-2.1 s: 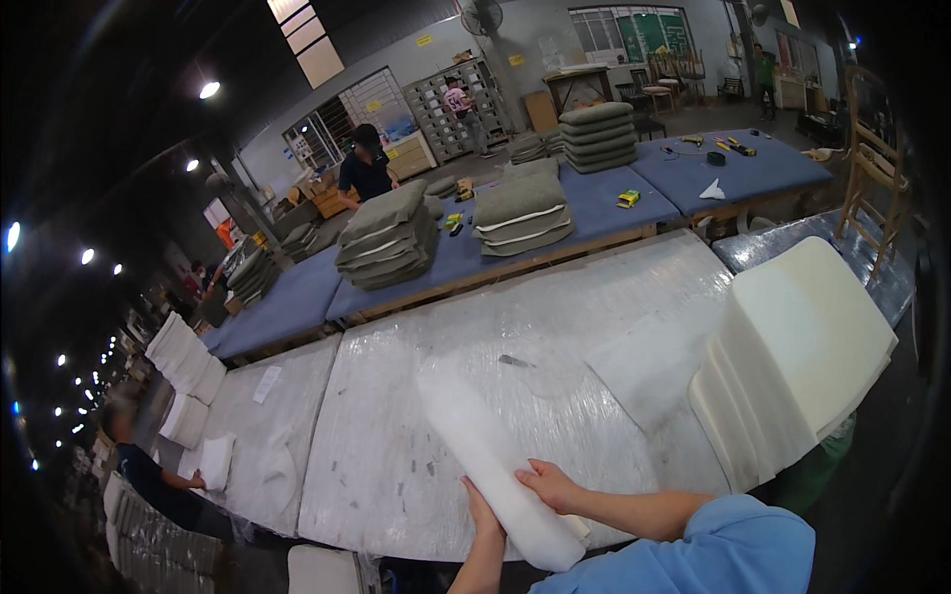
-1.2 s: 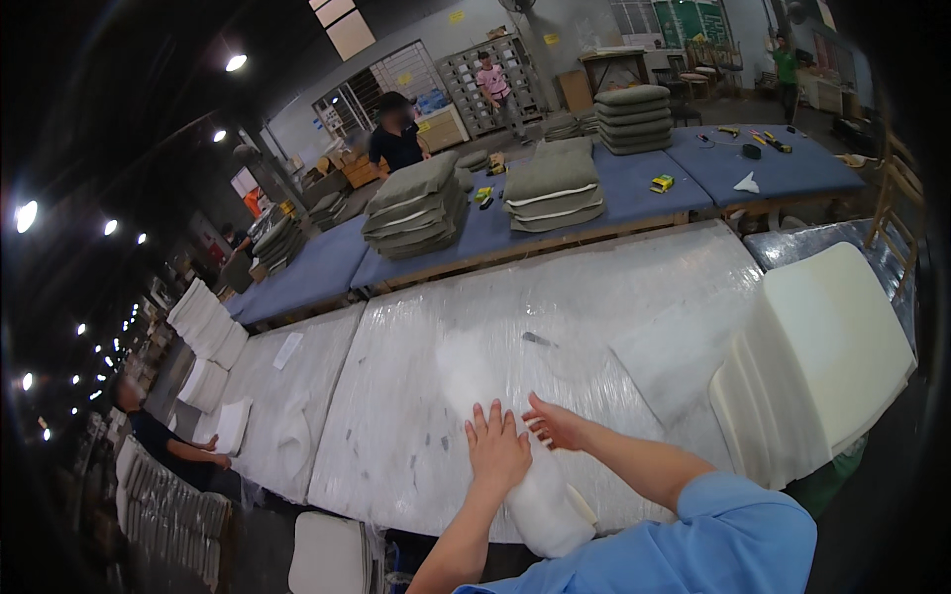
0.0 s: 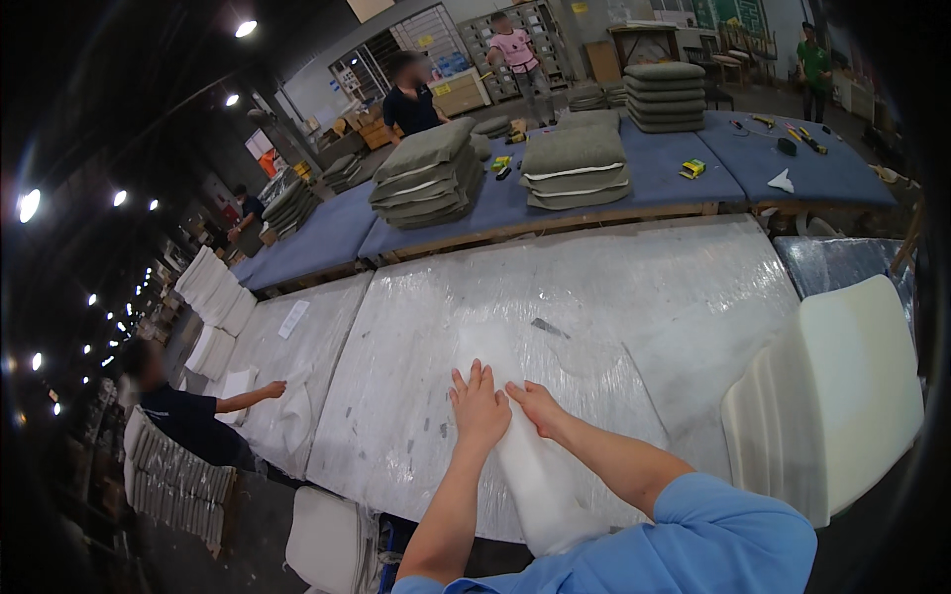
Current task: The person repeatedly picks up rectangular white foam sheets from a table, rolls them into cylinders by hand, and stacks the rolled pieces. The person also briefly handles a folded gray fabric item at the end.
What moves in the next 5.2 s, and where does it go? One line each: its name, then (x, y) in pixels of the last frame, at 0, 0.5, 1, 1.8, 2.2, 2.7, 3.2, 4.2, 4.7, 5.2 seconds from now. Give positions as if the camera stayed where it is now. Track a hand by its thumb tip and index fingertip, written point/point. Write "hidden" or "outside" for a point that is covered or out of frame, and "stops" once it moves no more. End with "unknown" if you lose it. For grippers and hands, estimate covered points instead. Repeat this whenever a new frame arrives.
foam cushion wrapped in white batting: (517, 443) (515, 449) (512, 451) (515, 445) (513, 454) (509, 462) (501, 467) (507, 461) (509, 447) (510, 450)
right hand: (505, 383)/(498, 388) (500, 384)/(499, 390) (485, 374)/(489, 380) (489, 375)/(496, 392) (490, 373)/(492, 385) (489, 384)/(498, 402) (486, 392)/(493, 408) (497, 400)/(508, 401) (505, 371)/(501, 372) (480, 356)/(490, 358)

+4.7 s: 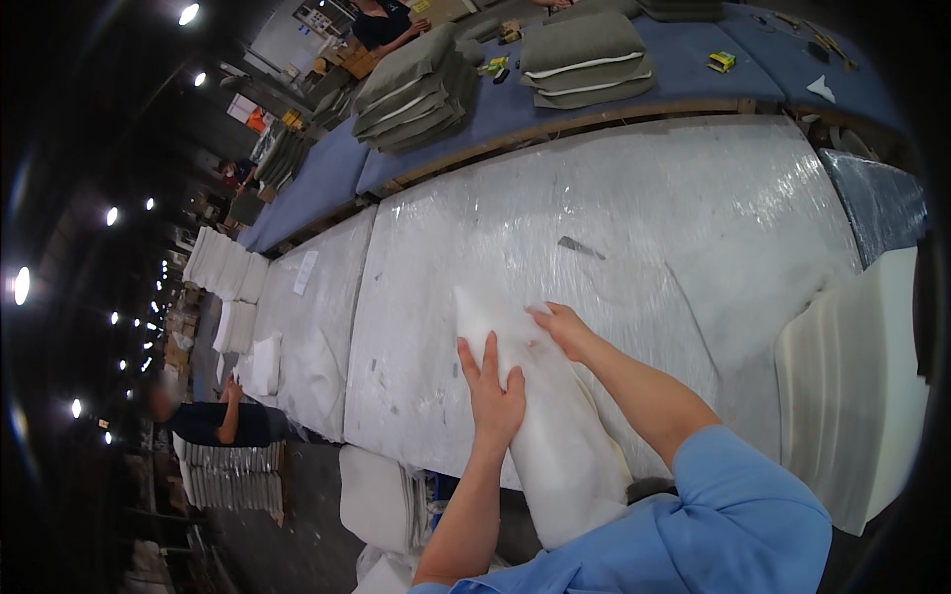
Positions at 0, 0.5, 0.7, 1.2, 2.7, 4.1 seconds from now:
foam cushion wrapped in white batting: (542, 408) (543, 414) (535, 437) (536, 434) stops
left hand: (514, 373)/(489, 337) (495, 342)/(486, 318) (478, 348)/(475, 330) (478, 345)/(479, 329) (475, 340)/(477, 321) (473, 341)/(462, 319)
right hand: (529, 316)/(525, 314) (496, 307)/(509, 302) (491, 341)/(505, 330) (535, 360)/(538, 328) (517, 336)/(519, 337) (531, 401)/(536, 407)

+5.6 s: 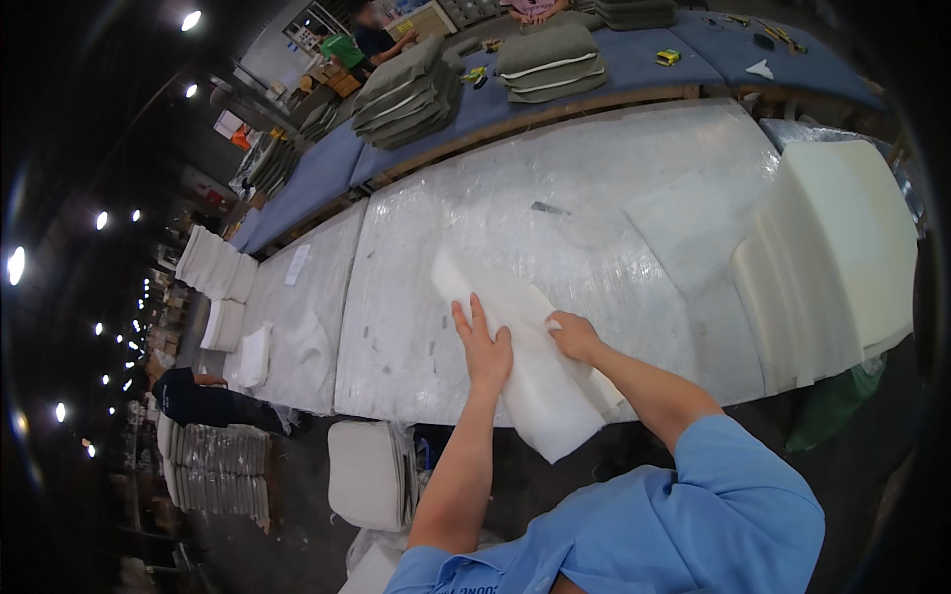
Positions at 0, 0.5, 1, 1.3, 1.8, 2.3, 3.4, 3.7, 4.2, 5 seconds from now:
foam cushion wrapped in white batting: (523, 356) (526, 351) (522, 339) (523, 342) (509, 347) (522, 343) (517, 358) (531, 352) (553, 343) (544, 345)
left hand: (503, 330)/(470, 295) (508, 318)/(474, 287) (562, 362)/(518, 329) (558, 375)/(529, 341) (544, 381)/(517, 347) (545, 367)/(515, 334) (544, 397)/(516, 364) (535, 394)/(508, 364) (570, 377)/(537, 340) (564, 378)/(542, 342)
right hand: (540, 328)/(544, 323) (529, 335)/(539, 352) (541, 332)/(555, 345) (542, 344)/(554, 357) (560, 326)/(561, 326) (571, 341)/(569, 334) (612, 375)/(619, 375) (564, 406)/(564, 396) (569, 384)/(578, 382) (577, 370)/(571, 357)

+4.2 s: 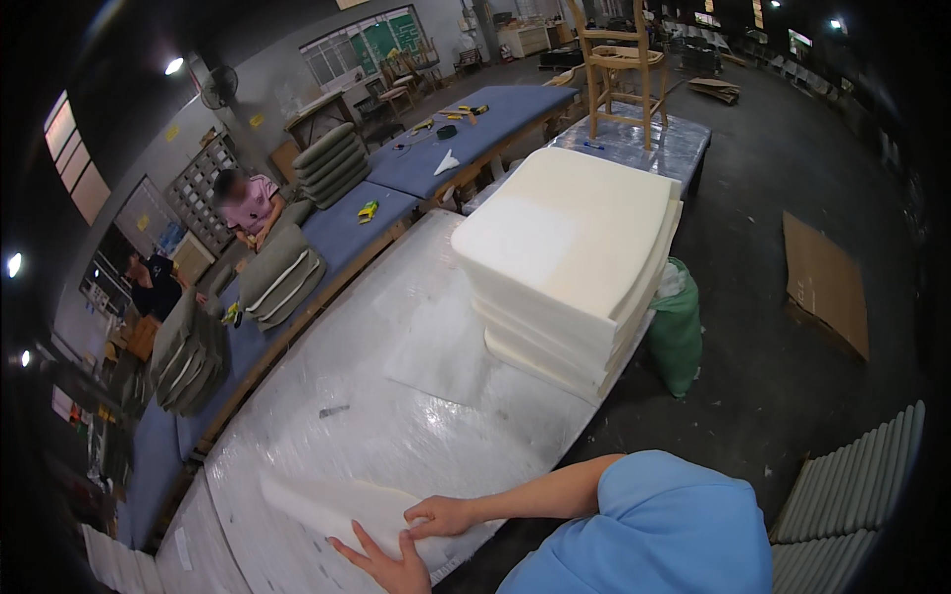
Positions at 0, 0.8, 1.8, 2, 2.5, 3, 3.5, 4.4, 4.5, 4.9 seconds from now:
foam cushion wrapped in white batting: (371, 517) (374, 520) (388, 513) (398, 488) (387, 470) (376, 451) (386, 459) (378, 497) (377, 503) (374, 523)
scrap of white batting: hidden hidden (662, 395) (680, 322) (643, 271) hidden hidden hidden hidden hidden
left hand: (402, 532)/(358, 522) (403, 534)/(364, 520) (399, 509)/(365, 489) (398, 504)/(366, 481) (410, 482)/(352, 471) (395, 468)/(357, 461) (392, 473)/(344, 463) (403, 520)/(354, 509) (401, 530)/(354, 520) (401, 537)/(354, 531)
right hand: (407, 537)/(418, 529) (420, 519)/(409, 513) (664, 392)/(669, 374) (683, 317)/(695, 304) (642, 288)/(634, 272) (641, 299)/(642, 301) (643, 299)/(645, 298) (661, 287)/(662, 276) (654, 308)/(655, 298) (607, 406)/(606, 397)

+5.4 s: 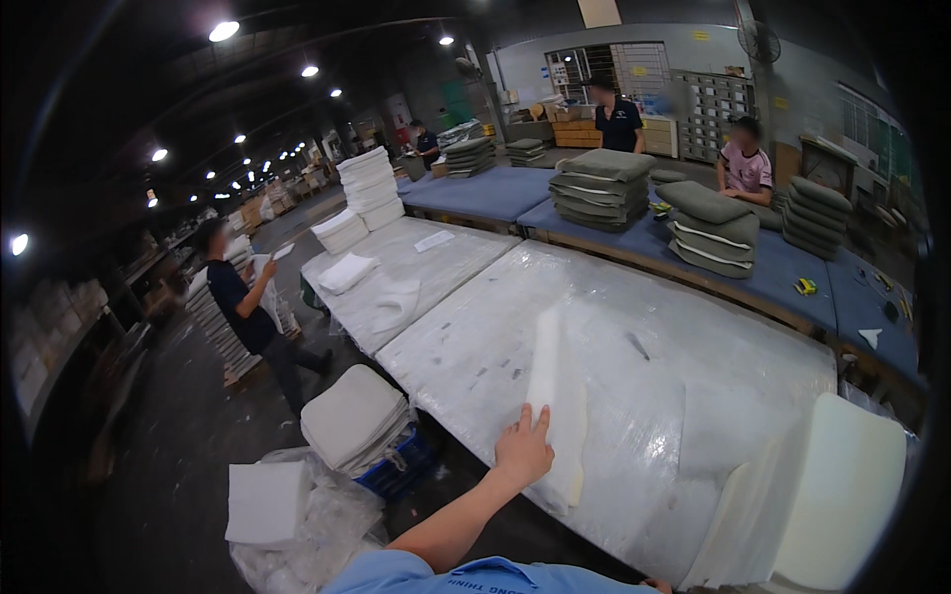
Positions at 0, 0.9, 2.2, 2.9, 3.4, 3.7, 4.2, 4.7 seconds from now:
foam cushion wrapped in white batting: (554, 408) (557, 398) (551, 400) (560, 406) (542, 409) (546, 405) (563, 404) (560, 363)
left hand: (546, 447)/(544, 406) (548, 417)/(523, 397) (545, 414)/(535, 400) (526, 393)/(533, 405) (515, 380)/(534, 391) (522, 373)/(539, 383) (549, 370)/(572, 384) (546, 385)/(554, 371)
right hand: (636, 578)/(639, 579) (562, 415)/(568, 398) (583, 362)/(572, 357) (587, 356)/(577, 363) (564, 368)/(565, 363) (569, 364)/(564, 365) (583, 359)/(564, 367) (581, 339)/(572, 333)

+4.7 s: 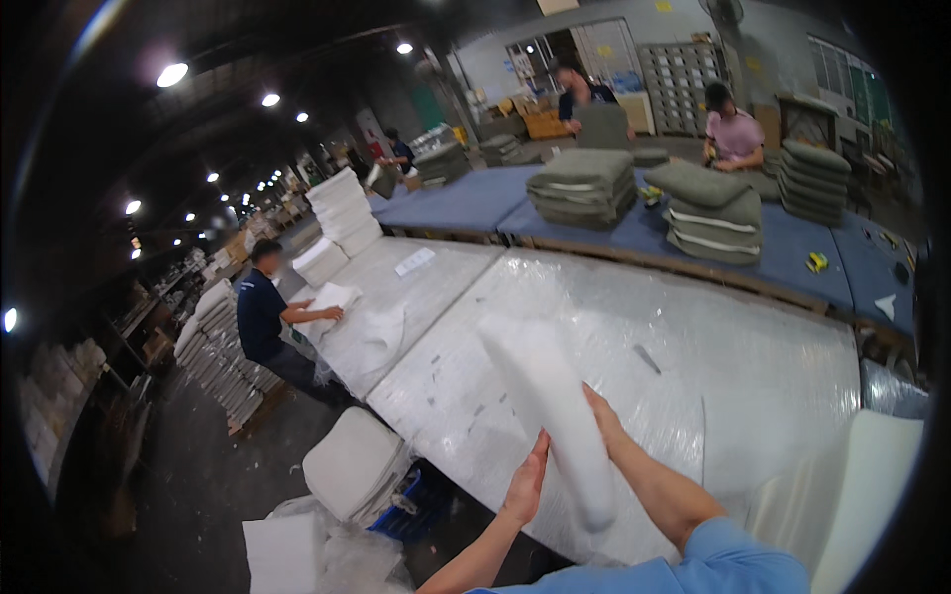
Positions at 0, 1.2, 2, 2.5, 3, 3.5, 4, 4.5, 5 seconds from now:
foam cushion wrapped in white batting: (556, 419) (587, 441) (569, 440) (560, 430) (553, 433) (546, 424) (559, 445) (559, 430) (571, 430)
left hand: (541, 452)/(550, 428) (575, 479)/(578, 447) (572, 422)/(577, 383) (515, 371)/(529, 352) (518, 368)/(522, 369) (503, 368)/(508, 355) (531, 397)/(539, 377) (539, 385)/(550, 369) (590, 435)/(606, 407)
right hand: (577, 387)/(566, 376) (623, 444)/(606, 439) (610, 471)/(621, 453) (628, 469)/(633, 465) (515, 381)/(539, 380) (523, 373)/(528, 391) (559, 401)/(568, 422) (587, 417)/(598, 435) (599, 435)/(612, 456)

